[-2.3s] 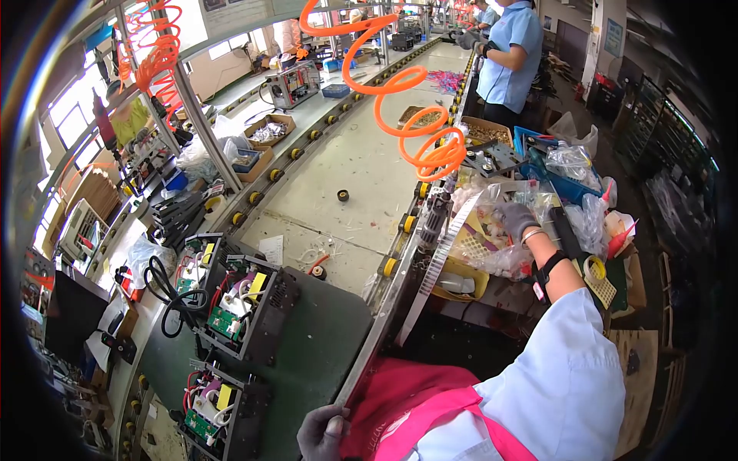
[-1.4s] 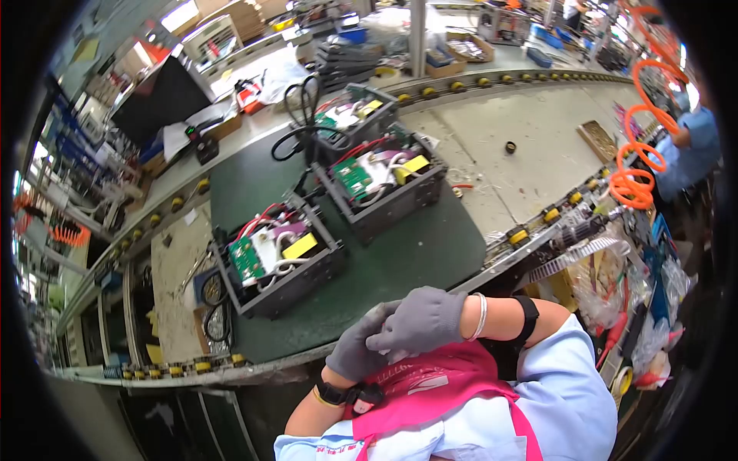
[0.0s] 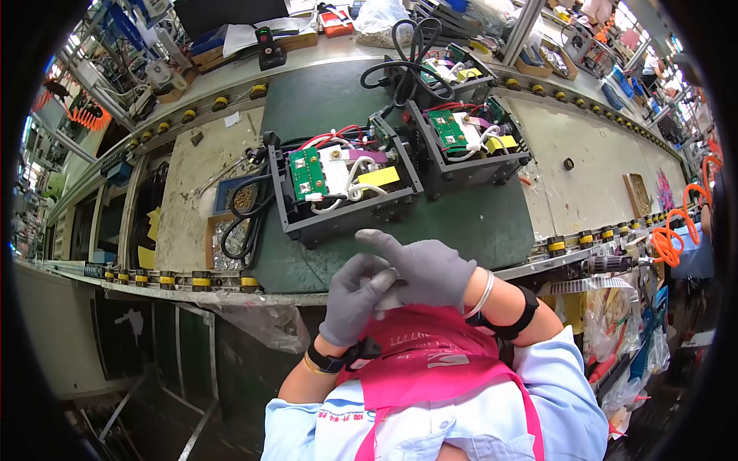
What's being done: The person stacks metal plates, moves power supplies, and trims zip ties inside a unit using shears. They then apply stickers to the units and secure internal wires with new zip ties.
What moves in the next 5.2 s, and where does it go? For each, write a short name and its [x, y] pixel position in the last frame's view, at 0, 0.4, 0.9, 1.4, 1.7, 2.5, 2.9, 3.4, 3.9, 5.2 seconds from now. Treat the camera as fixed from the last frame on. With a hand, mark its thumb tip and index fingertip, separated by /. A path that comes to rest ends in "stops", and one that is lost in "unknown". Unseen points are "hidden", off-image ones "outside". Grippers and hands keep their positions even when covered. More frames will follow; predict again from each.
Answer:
open black power supply unit: [470, 141] [470, 141] [470, 141] [470, 141] [470, 141] [470, 141] [470, 141] [470, 141] [470, 141] [491, 193]
left hand: [390, 273]/[389, 267] [295, 238]/[288, 228] [289, 218]/[287, 208] [287, 211]/[290, 204] [287, 213]/[291, 208] [292, 216]/[293, 210] [291, 215]/[294, 211] [295, 214]/[300, 210] [298, 220]/[296, 201] [468, 212]/[464, 197]
right hand: [383, 296]/[365, 230] [321, 216]/[312, 196] [323, 215]/[316, 199] [323, 218]/[316, 202] [322, 220]/[316, 204] [320, 224]/[316, 208] [319, 218]/[316, 203] [321, 226]/[318, 207] [416, 185]/[420, 155] [486, 211]/[492, 198]

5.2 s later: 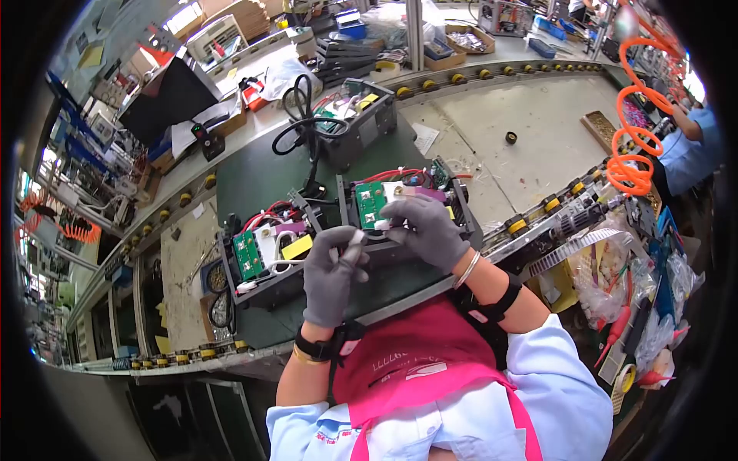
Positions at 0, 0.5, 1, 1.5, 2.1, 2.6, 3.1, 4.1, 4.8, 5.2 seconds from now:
open black power supply unit: [353, 120] [353, 120] [353, 120] [353, 120] [353, 120] [352, 119] [370, 129] [390, 130] stops
bundled black power cord: [304, 122] [304, 122] [304, 122] [304, 122] [304, 122] [304, 122] [299, 127] [288, 132] stops
left hand: [356, 243]/[353, 231] [357, 234]/[362, 222] [356, 224]/[367, 225] [378, 229]/[383, 233] [370, 224]/[378, 229] [300, 137]/[299, 135] [301, 154]/[312, 150] [345, 121]/[353, 119] [346, 118]/[347, 124] [349, 120]/[349, 126]
right hand: [387, 233]/[387, 219] [388, 234]/[390, 221] [391, 235]/[393, 227] [394, 236]/[390, 225] [387, 240]/[389, 228] [386, 101]/[371, 94] [364, 146]/[368, 137] [370, 141]/[374, 123] [367, 134]/[369, 129] [365, 135]/[367, 131]

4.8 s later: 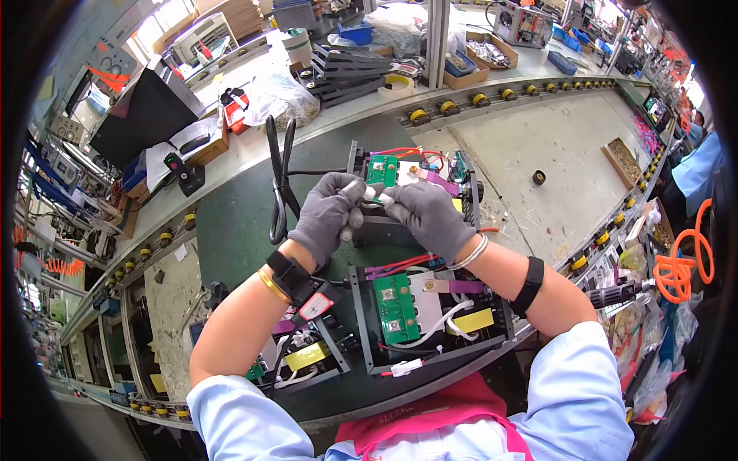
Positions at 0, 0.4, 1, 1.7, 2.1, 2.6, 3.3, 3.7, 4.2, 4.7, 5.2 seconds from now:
left hand: [358, 180]/[359, 186] [364, 184]/[362, 190] [372, 190]/[368, 191] [309, 186]/[314, 189] [183, 384]/[198, 376] [356, 439]/[366, 432] [464, 400]/[492, 402] [467, 420]/[472, 405] [432, 368]/[425, 352] [428, 372]/[426, 351] [434, 366]/[450, 338]
right hand: [389, 206]/[390, 196] [386, 208]/[387, 199] [390, 209]/[389, 203] [390, 216]/[369, 170] [389, 223]/[359, 190] [386, 214]/[376, 181] [462, 430]/[456, 423] [632, 333]/[638, 324] [534, 359]/[543, 342] [460, 352]/[455, 347] [458, 368]/[464, 343]

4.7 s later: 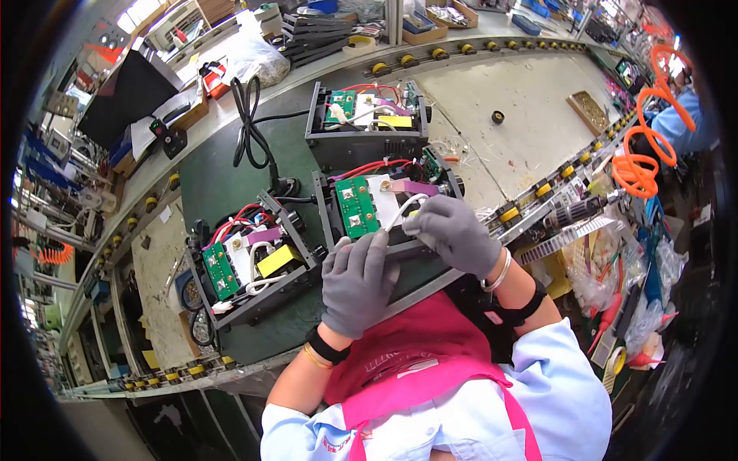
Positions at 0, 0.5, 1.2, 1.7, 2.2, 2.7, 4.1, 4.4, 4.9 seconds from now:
open black power supply unit: [389, 207] [389, 207] [389, 207] [389, 207] [389, 207] [389, 194] [391, 186] stops
left hand: [392, 265]/[384, 232] [399, 263]/[410, 230] [405, 254]/[400, 194] [416, 255]/[412, 214] [418, 251]/[414, 222] [319, 305]/[290, 290] [276, 301]/[232, 254] [283, 297]/[249, 270] [284, 301]/[257, 290]
right hand: [418, 237]/[412, 228] [421, 258]/[421, 224] [417, 249]/[413, 205] [415, 245]/[403, 210] [414, 251]/[412, 188] [395, 246]/[391, 188] [272, 283]/[246, 247] [273, 285]/[244, 248] [277, 292]/[250, 259]

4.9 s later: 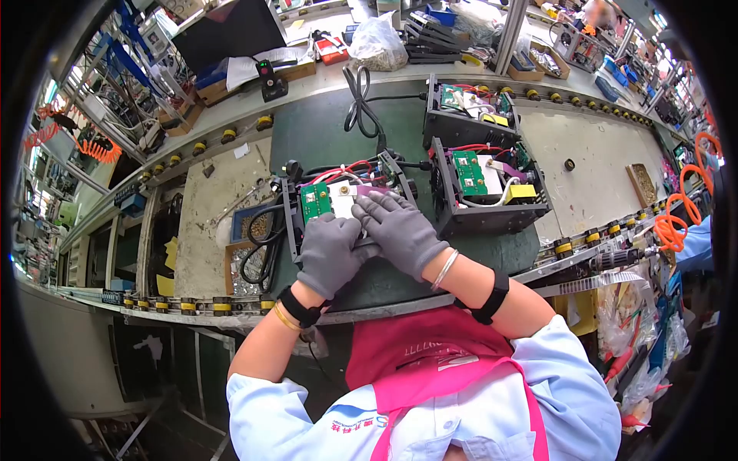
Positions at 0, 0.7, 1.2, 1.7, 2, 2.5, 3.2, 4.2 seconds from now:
left hand: [379, 253]/[356, 236] [357, 255]/[347, 242] [417, 174]/[430, 142] [451, 124]/[454, 121] [454, 122]/[459, 120] [459, 124]/[470, 99] [466, 133]/[467, 113] [448, 104]/[452, 85]
right hand: [369, 245]/[357, 205] [374, 234]/[363, 201] [510, 137]/[494, 117] [496, 134]/[496, 122] [491, 135]/[490, 126] [493, 130]/[485, 114] [486, 136]/[489, 107] [492, 140]/[481, 109]

